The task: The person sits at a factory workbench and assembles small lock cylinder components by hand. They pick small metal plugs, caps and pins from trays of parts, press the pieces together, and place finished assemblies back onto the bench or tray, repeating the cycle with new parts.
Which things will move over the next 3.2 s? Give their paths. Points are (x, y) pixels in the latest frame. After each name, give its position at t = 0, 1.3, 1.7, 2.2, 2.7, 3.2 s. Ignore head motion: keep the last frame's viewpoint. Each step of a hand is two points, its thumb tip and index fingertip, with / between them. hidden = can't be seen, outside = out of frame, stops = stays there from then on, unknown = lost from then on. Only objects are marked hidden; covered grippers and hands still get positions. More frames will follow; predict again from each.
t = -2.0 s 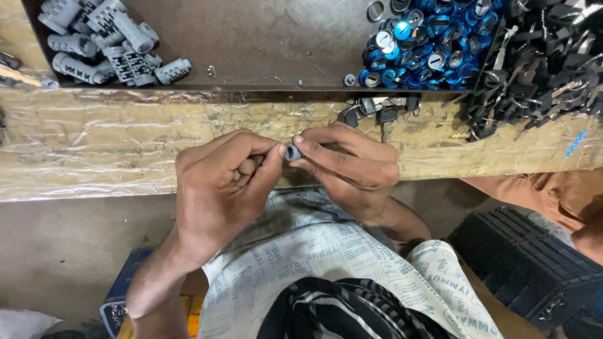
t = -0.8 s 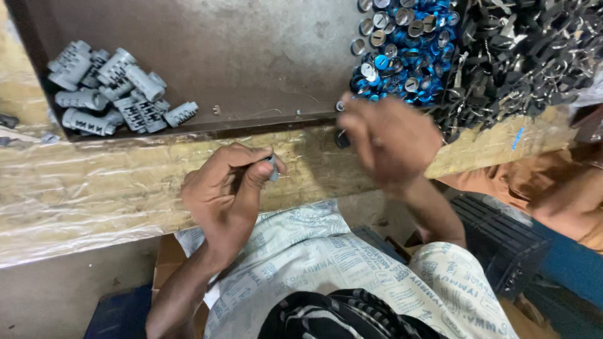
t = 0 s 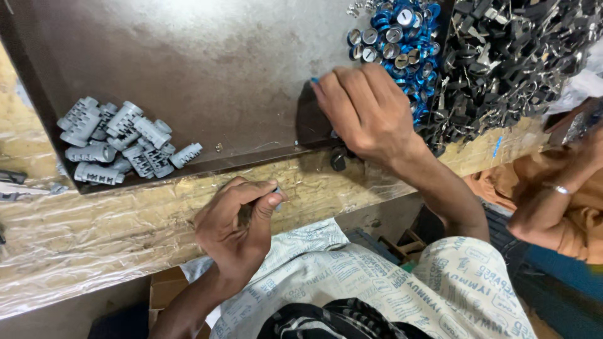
grey lock cylinder plug: (277, 193) (286, 249) (290, 232) (251, 210) (288, 221) (271, 216)
blue metal lock cap: (314, 82) hidden (296, 227) (255, 204) (293, 217) (277, 215)
pair of black-headed keys on a ring: (362, 157) (362, 157) (362, 157) (374, 177) (332, 206) (316, 201)
left hand: (277, 191)/(269, 186) (283, 237)/(279, 219) (294, 223)/(293, 217) (263, 204)/(255, 193) (301, 223)/(293, 210) (275, 211)/(277, 203)
right hand: (318, 86)/(321, 77) (290, 255)/(297, 228) (320, 227)/(324, 215) (364, 179)/(371, 164) (326, 208)/(333, 198) (301, 207)/(317, 209)

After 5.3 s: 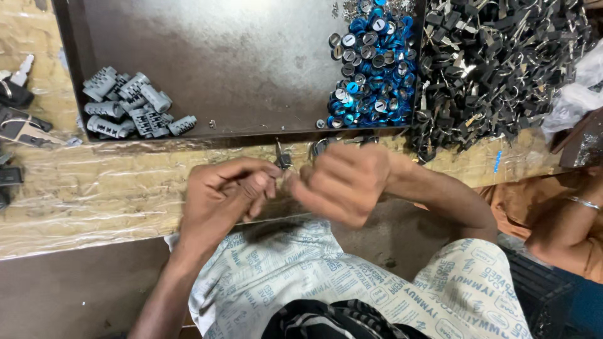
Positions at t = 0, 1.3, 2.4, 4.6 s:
left hand: (265, 180)/(273, 177) (237, 163)/(244, 164) (288, 166)/(289, 165) (251, 163)/(253, 165)
right hand: (304, 168)/(297, 163) outside (313, 162)/(302, 167) unknown

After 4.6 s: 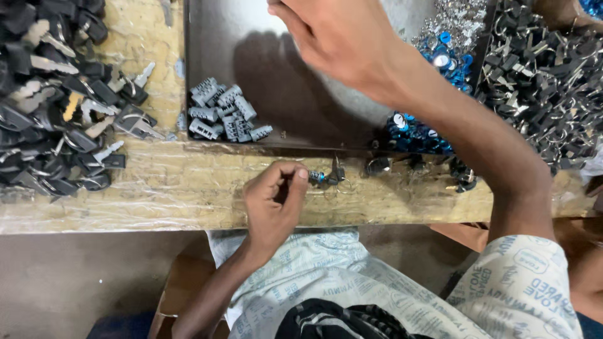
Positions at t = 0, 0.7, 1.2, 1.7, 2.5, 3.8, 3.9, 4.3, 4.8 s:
grey lock cylinder plug: (261, 133) (261, 133) (261, 133) (261, 133) (335, 195) (339, 199) (338, 200) (334, 206) (328, 212)
tiny metal shutter with spring: hidden (320, 191) (314, 189) (280, 188) (324, 188) hidden hidden hidden hidden
left hand: (303, 172)/(305, 175) (310, 191)/(318, 190) (312, 192)/(320, 189) (276, 189)/(282, 191) (315, 191)/(322, 200) (325, 197)/(321, 196) (324, 199)/(320, 200) (315, 202)/(312, 208) (326, 215)/(321, 205)

